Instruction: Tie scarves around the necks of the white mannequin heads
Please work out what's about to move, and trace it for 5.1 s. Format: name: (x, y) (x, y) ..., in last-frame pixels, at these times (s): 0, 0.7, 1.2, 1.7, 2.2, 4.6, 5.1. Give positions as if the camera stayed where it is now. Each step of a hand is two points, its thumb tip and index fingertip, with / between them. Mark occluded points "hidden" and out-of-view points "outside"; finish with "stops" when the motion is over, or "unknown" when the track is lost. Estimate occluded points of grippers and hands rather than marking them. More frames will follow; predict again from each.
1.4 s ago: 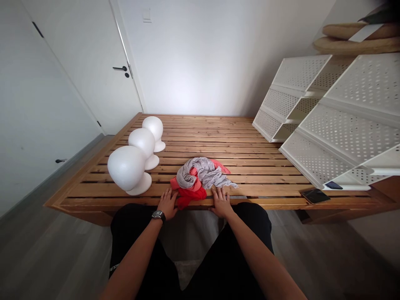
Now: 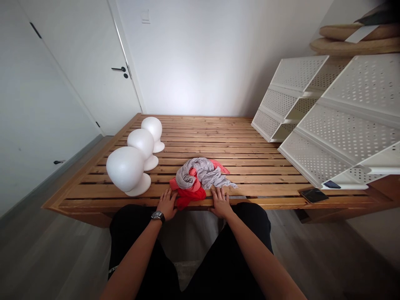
gray patterned scarf: (204, 171) (204, 171) (204, 171) (204, 171) (204, 171) (200, 156) (203, 160)
left hand: (176, 208)/(176, 193) (176, 208)/(177, 193) (176, 208)/(176, 193) (176, 208)/(176, 193) (176, 208)/(177, 193) (149, 173)/(139, 159) (101, 168)/(119, 165)

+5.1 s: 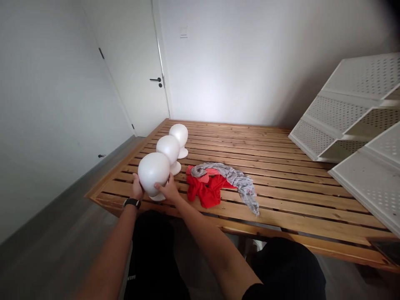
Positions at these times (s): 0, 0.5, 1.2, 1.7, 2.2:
white mannequin head: (154, 174) (210, 188) (236, 190) stops
gray patterned scarf: (230, 175) (230, 175) (230, 175) (209, 164) (207, 150)
left hand: (132, 170)/(146, 168) (201, 193)/(201, 183) (223, 191)/(219, 183) (201, 172)/(200, 171) (195, 122)/(197, 126)
right hand: (153, 184)/(168, 170) (213, 213)/(229, 187) (241, 205)/(250, 189) (266, 213)/(269, 201) (276, 212)/(268, 202)

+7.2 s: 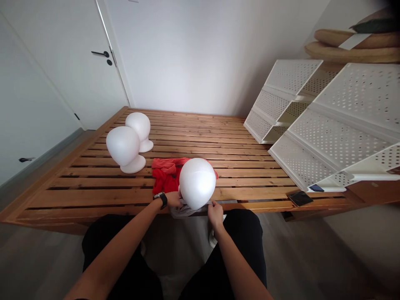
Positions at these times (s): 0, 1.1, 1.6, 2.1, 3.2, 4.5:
white mannequin head: (197, 183) (191, 170) (194, 174) (195, 175) (243, 124) (240, 138)
gray patterned scarf: (191, 211) hidden (186, 209) hidden (222, 144) (225, 150)
right hand: (211, 204)/(206, 204) (169, 174)/(181, 147) (183, 174)/(194, 152) (185, 181)/(205, 161) (240, 129)/(258, 115) (224, 199)/(226, 192)

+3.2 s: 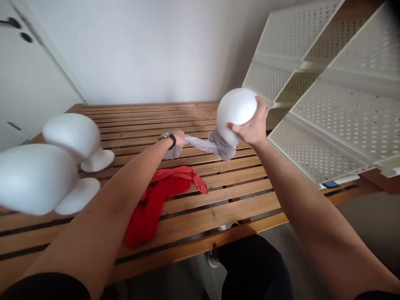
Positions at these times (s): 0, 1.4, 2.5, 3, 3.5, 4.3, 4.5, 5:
white mannequin head: (236, 117) (232, 135) stops
white mannequin head: (38, 179) (37, 186) (154, 222) (182, 207) (171, 209) (167, 211) stops
gray patterned scarf: (208, 145) (214, 152) stops
coral pink scarf: (178, 173) (178, 173) (178, 173) (146, 179) (153, 176) (5, 118) outside (85, 171)
left hand: (189, 144)/(185, 142) (45, 164)/(0, 154) (166, 228)/(139, 192) (112, 204)/(107, 200) (130, 192)/(130, 189) unknown
right hand: (231, 125)/(257, 99) (217, 257)/(220, 236) unknown

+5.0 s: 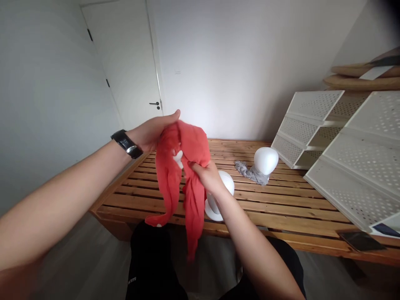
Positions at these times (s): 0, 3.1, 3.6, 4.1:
coral pink scarf: (186, 163) (210, 215) (216, 213) (220, 215)
left hand: (181, 111)/(184, 132) (224, 210)/(225, 211) (224, 210)/(220, 211) (216, 209)/(215, 208)
right hand: (188, 159)/(188, 161) (209, 224)/(216, 209) (222, 219)/(221, 216) (229, 220)/(226, 213)

